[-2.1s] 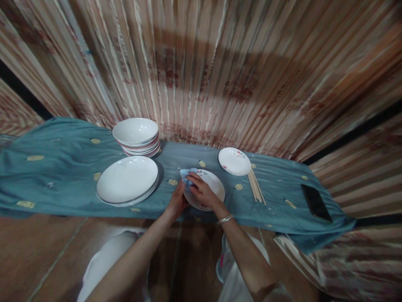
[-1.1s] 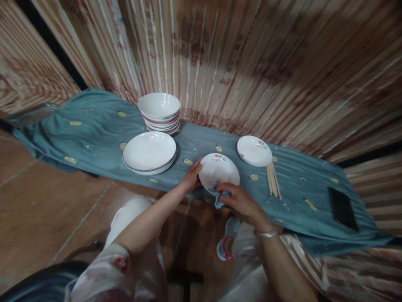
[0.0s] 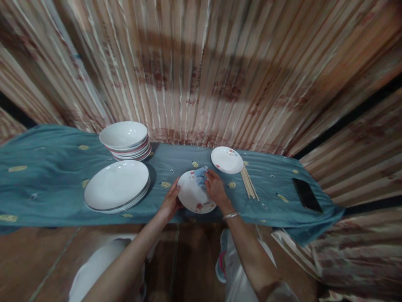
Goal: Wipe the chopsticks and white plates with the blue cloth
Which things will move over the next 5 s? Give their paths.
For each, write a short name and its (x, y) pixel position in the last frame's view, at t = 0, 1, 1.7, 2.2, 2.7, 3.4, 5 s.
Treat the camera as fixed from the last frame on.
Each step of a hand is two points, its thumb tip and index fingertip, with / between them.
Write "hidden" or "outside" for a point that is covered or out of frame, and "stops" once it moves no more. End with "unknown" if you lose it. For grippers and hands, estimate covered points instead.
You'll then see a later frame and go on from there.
small white floral plate: (197, 191) (199, 191) (199, 191) (198, 192) (199, 192) (199, 191) (206, 194)
blue cloth: (201, 176) (179, 187) (197, 211) (206, 198) (197, 183) (191, 205) (199, 180)
left hand: (182, 186)/(180, 178) (175, 182)/(185, 180) (183, 185)/(182, 178) (183, 185)/(185, 179) (183, 185)/(184, 179) (184, 185)/(185, 178) (192, 189)/(188, 178)
right hand: (205, 180)/(202, 173) (183, 197)/(176, 186) (198, 216)/(193, 214) (210, 200)/(206, 200) (198, 190)/(194, 185) (196, 210)/(191, 213) (204, 183)/(198, 176)

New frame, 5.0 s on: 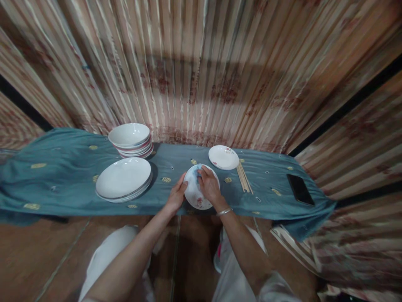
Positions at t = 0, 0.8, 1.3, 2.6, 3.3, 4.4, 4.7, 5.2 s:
blue cloth: (196, 174) (192, 193) (191, 202) (203, 169) (179, 180) (214, 188) (223, 182) (225, 176)
left hand: (189, 181)/(186, 173) (185, 179)/(184, 174) (184, 180)/(184, 175) (185, 183)/(182, 176) (181, 183)/(183, 180) unknown
right hand: (200, 177)/(195, 172) (195, 200)/(191, 197) (197, 210)/(190, 206) (205, 174)/(203, 168) (183, 186)/(178, 181) (220, 188)/(214, 188) (226, 182)/(224, 183) (227, 177)/(226, 176)

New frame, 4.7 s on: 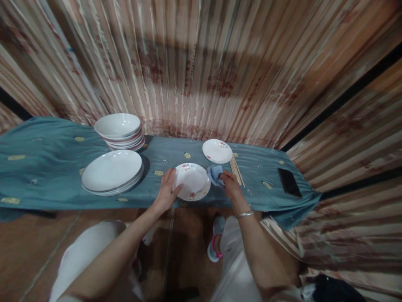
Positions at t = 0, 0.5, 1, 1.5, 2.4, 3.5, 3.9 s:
small white floral plate: (191, 181) (190, 179) (188, 169) (189, 168) (184, 171) (180, 177) hidden
blue cloth: (215, 175) (217, 169) (217, 166) (176, 162) (196, 155) (173, 175) (168, 169)
left hand: (183, 187)/(179, 173) (191, 196)/(198, 197) (179, 169)/(181, 168) (180, 169)/(180, 168) (170, 166)/(177, 165) (164, 176)/(171, 171) unknown
right hand: (218, 175)/(216, 177) (219, 170)/(218, 169) (219, 166)/(219, 166) (182, 171)/(177, 161) (198, 161)/(199, 152) (171, 191)/(173, 177) (165, 181)/(166, 169)

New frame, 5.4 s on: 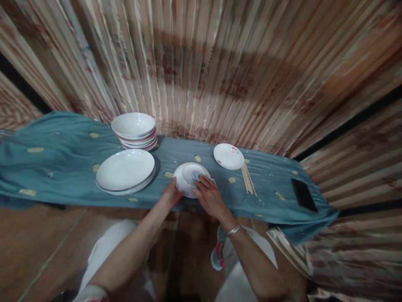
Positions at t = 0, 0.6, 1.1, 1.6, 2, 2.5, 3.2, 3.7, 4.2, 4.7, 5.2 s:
blue cloth: (197, 179) (187, 172) (199, 170) (204, 177) (193, 186) (177, 179) (175, 165) (198, 161) (210, 175) (195, 189) (181, 182)
right hand: (194, 190)/(193, 182) (186, 179)/(185, 171) (197, 178)/(197, 171) (199, 195)/(202, 180) (191, 207)/(190, 190) (185, 196)/(175, 186) (176, 168)/(176, 170) (199, 164)/(196, 164) (204, 182)/(208, 175) (183, 202)/(192, 188) (182, 200)/(176, 187)

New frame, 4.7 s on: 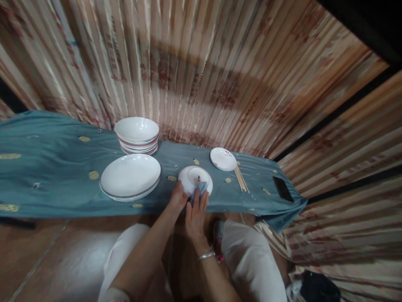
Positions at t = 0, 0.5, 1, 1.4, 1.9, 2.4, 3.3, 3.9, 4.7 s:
blue cloth: (200, 190) (186, 185) (177, 175) (180, 169) (197, 164) (210, 173) (195, 175) (196, 167) (200, 178)
right hand: (190, 203)/(197, 190) (188, 202)/(182, 189) (184, 185)/(176, 183) (184, 172)/(180, 172) (199, 169)/(196, 165) (207, 180)/(207, 174) (192, 186)/(191, 178) (195, 175)/(193, 170) (204, 181)/(200, 183)

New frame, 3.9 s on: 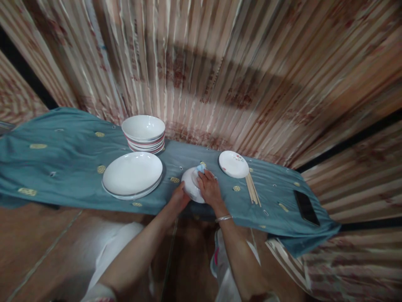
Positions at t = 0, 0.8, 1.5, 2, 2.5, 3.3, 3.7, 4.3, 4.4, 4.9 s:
blue cloth: (200, 170) (204, 183) (184, 173) (193, 166) (215, 172) (200, 190) (188, 185) (181, 170) (181, 170) (202, 164)
right hand: (199, 179)/(198, 173) (207, 186)/(203, 188) (183, 184)/(181, 178) (193, 167)/(190, 169) (214, 176)/(211, 173) (188, 205)/(196, 191) (184, 202)/(184, 189) (179, 174)/(179, 176) (179, 173)/(180, 176) (203, 167)/(200, 168)

